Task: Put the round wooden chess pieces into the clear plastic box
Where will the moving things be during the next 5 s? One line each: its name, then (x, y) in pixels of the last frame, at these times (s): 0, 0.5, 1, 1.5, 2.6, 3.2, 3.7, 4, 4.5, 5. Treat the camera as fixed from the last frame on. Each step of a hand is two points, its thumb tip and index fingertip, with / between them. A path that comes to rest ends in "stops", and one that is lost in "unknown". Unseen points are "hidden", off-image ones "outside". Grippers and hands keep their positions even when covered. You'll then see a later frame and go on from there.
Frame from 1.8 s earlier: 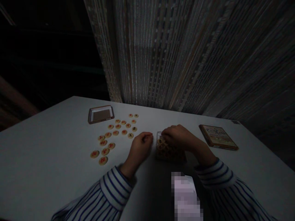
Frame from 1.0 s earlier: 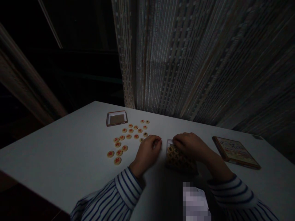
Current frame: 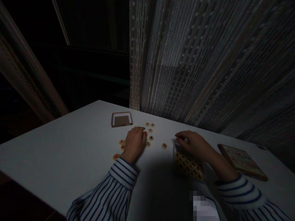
round wooden chess piece with black character: (151, 138) (151, 138) (151, 138) (151, 137) (162, 135) (175, 142) (183, 141) (185, 140) (187, 140) (179, 142)
left hand: (145, 133)/(145, 130) (146, 134)/(147, 132) (143, 134)/(145, 131) (143, 134)/(145, 131) (147, 136)/(148, 132) (161, 145)/(164, 141) (164, 145)/(166, 142) (164, 144)/(166, 141) (181, 142)/(181, 143) (178, 143)/(178, 143)
right hand: (178, 139)/(175, 137) (163, 137)/(160, 135) (156, 139)/(153, 135) (153, 139)/(151, 139) (163, 138)/(161, 135) (175, 145)/(172, 140) (183, 144)/(180, 138) (186, 144)/(183, 138) (188, 145)/(185, 139) (180, 146)/(176, 140)

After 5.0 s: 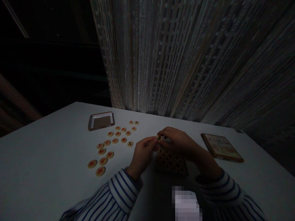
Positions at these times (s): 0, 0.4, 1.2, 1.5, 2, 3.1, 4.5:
round wooden chess piece with black character: (159, 138) (159, 138) (161, 138) (162, 139) (163, 141) (161, 144) (160, 145)
left hand: (158, 139)/(159, 139) (158, 139)/(158, 138) (154, 140)/(155, 138) (153, 143)/(156, 141) (154, 149)/(157, 148) (157, 151)/(156, 154) (157, 151)/(157, 153)
right hand: (160, 142)/(157, 136) (159, 142)/(156, 136) (163, 142)/(159, 137) (163, 142)/(160, 137) (163, 143)/(162, 141) (164, 146)/(164, 145) (163, 146)/(162, 146)

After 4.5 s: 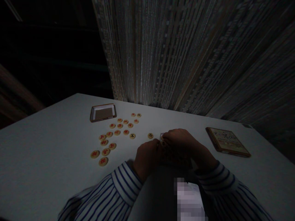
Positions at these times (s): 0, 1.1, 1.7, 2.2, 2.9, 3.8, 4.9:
round wooden chess piece with black character: (133, 136) (133, 136) (133, 136) (133, 136) (133, 136) (132, 136) (139, 132)
left hand: (160, 144)/(159, 146) (160, 145)/(159, 146) (159, 143)/(159, 145) (145, 127)/(145, 127) (119, 127)/(123, 124) (123, 130)/(127, 127) (137, 135)/(140, 129)
right hand: (166, 139)/(165, 139) (168, 139)/(167, 139) (169, 136)/(169, 137) (171, 125)/(170, 126) (154, 133)/(154, 133) (133, 138)/(135, 137) (142, 137)/(138, 132)

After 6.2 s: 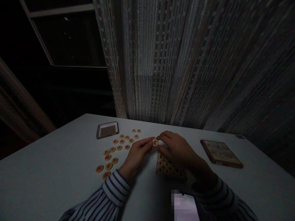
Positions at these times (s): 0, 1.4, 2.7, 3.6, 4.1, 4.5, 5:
round wooden chess piece with black character: (155, 142) (163, 147) (165, 151) (164, 151) (165, 151) (165, 151) hidden
left hand: (155, 142)/(156, 138) (158, 149)/(158, 147) (157, 156)/(159, 154) (157, 156)/(159, 155) (156, 155)/(159, 155) (153, 152)/(155, 152) (139, 130)/(140, 131)
right hand: (159, 147)/(156, 140) (165, 149)/(163, 146) (168, 152)/(170, 154) (170, 152)/(170, 154) (169, 152)/(169, 154) (168, 145)/(170, 148) (162, 140)/(161, 141)

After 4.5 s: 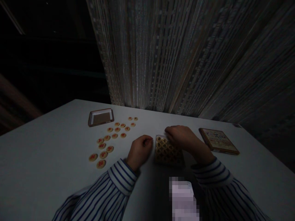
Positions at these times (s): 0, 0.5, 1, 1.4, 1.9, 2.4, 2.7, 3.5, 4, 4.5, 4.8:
round wooden chess piece with black character: (136, 118) (136, 118) (136, 118) (136, 118) (135, 118) (133, 111) (136, 110) (151, 113) (164, 120) (168, 121) (170, 123)
left hand: (151, 140)/(153, 140) (136, 117)/(137, 119) (129, 113)/(131, 114) (128, 116)/(131, 115) (126, 115)/(129, 113) (130, 109)/(135, 112) (135, 108)/(137, 110) (149, 110)/(152, 111) (164, 117)/(164, 117) (167, 119)/(167, 120) (170, 120)/(169, 120)
right hand: (168, 133)/(169, 136) (161, 128)/(159, 129) (147, 120)/(146, 120) (136, 120)/(138, 120) (134, 119)/(136, 120) (131, 114)/(132, 111) (133, 113)/(134, 109) (149, 117)/(148, 111) (163, 124)/(161, 118) (168, 126)/(166, 119) (171, 127)/(167, 120)

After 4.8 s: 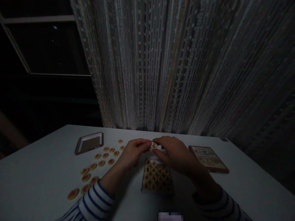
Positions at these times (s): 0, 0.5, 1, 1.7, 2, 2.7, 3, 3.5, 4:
round wooden chess piece with black character: (153, 146) (156, 149) (159, 155) (161, 161) (160, 162) hidden hidden hidden hidden
left hand: (153, 143)/(153, 143) (147, 151)/(147, 151) (145, 162)/(147, 162) stops
right hand: (154, 150)/(151, 143) (156, 152)/(156, 148) (159, 158)/(158, 155) (161, 161)/(163, 161) (162, 163)/(163, 163) (161, 164)/(163, 165) (161, 164)/(163, 164) (161, 163)/(162, 165) (164, 163)/(161, 164)

